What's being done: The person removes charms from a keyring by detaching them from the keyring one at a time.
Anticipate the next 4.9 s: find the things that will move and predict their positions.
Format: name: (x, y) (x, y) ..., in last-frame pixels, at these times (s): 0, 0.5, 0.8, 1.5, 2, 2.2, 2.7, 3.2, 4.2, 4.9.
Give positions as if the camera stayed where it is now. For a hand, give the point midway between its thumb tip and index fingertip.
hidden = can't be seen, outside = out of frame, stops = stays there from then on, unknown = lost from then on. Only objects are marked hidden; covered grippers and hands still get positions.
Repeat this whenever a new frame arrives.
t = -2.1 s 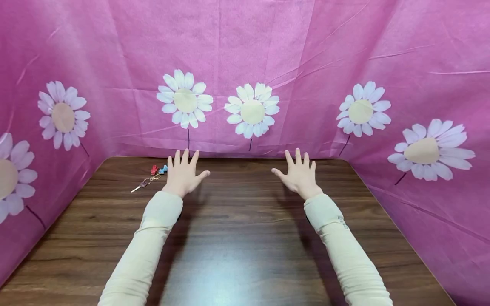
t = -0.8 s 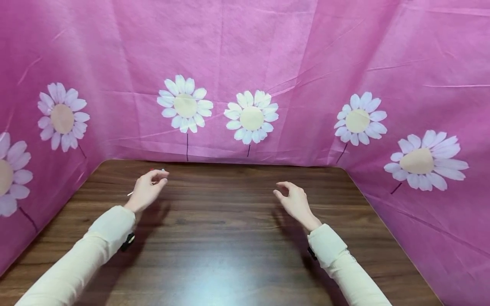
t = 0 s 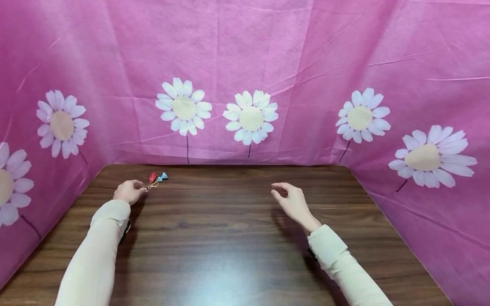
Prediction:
keyring with key and red charm: (149, 183) (150, 183) (150, 182) (161, 178) (180, 182) (182, 182) (204, 192) (224, 194) (232, 190) (231, 192)
blue charm with gold clasp: (162, 178) (162, 178) (162, 178) (166, 178) (178, 184) (186, 189) (208, 198) (223, 208) (233, 204) (233, 210)
left hand: (146, 187) (144, 191) (145, 189) (161, 169) (178, 167) (185, 169) (211, 178) (231, 185) (230, 183) (231, 178)
right hand: (277, 189) (273, 185) (268, 183) (264, 188) (259, 191) (257, 191) (247, 192) (228, 198) (239, 195) (231, 201)

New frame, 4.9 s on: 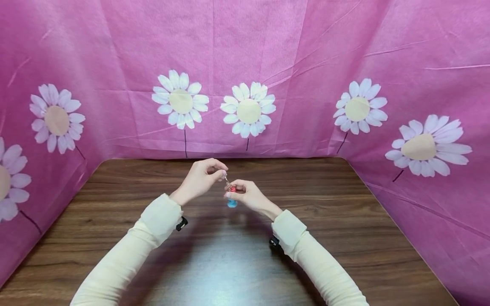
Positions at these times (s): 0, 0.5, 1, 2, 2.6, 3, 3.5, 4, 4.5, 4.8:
blue charm with gold clasp: (232, 202) (244, 193) (245, 193) (239, 193) (239, 194) (244, 192) (240, 194) (239, 196) (238, 197) (242, 193)
left hand: (230, 171) (227, 179) (239, 190) (234, 179) (237, 176) stops
right hand: (230, 194) (240, 183) (240, 182) (243, 182) (246, 179) (248, 176) (241, 186) (243, 185) (239, 186) (243, 185)

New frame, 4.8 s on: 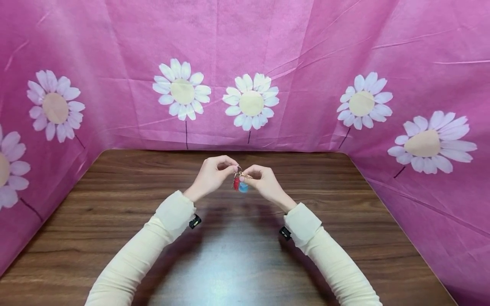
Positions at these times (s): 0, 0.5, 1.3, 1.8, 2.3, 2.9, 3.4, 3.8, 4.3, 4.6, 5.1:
keyring with key and red charm: (237, 178) (236, 180) (238, 181) (235, 179) (236, 182) (237, 185) (241, 187) stops
blue charm with gold clasp: (243, 187) (251, 189) (251, 189) (248, 189) (250, 187) (250, 184) (249, 182) (254, 187) stops
left hand: (242, 168) (241, 170) (243, 169) (240, 167) (240, 170) (241, 174) (248, 176) stops

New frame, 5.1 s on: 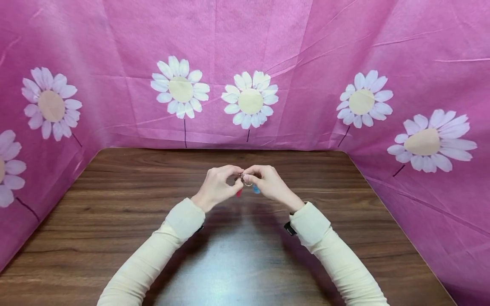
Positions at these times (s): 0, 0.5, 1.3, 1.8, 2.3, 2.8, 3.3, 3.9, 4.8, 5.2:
keyring with key and red charm: (240, 188) (241, 177) (242, 177) (243, 176) (244, 184) (243, 182) (244, 174) (242, 184) (243, 180) (245, 178)
blue charm with gold clasp: (256, 189) hidden hidden (250, 181) (253, 179) (260, 188) hidden hidden (259, 189) (261, 187)

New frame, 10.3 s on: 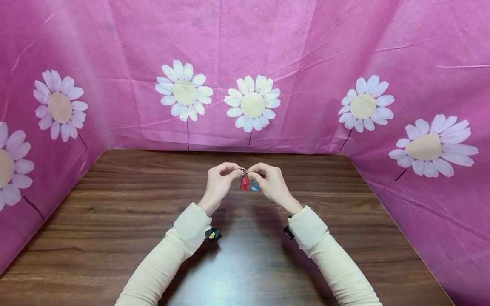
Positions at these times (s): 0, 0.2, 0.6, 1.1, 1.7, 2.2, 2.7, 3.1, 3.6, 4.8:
keyring with key and red charm: (244, 179) (243, 179) (246, 183) (243, 183) (246, 183) (244, 186) (243, 183) (242, 185) (238, 185) (235, 184)
blue charm with gold clasp: (255, 185) (255, 186) (256, 188) (258, 191) (254, 179) (259, 192) (255, 179) (256, 179) (263, 185) (258, 174)
right hand: (252, 174) (253, 174) (253, 175) (252, 179) (253, 177) (251, 183) (251, 180) (251, 179) (255, 173) (269, 171)

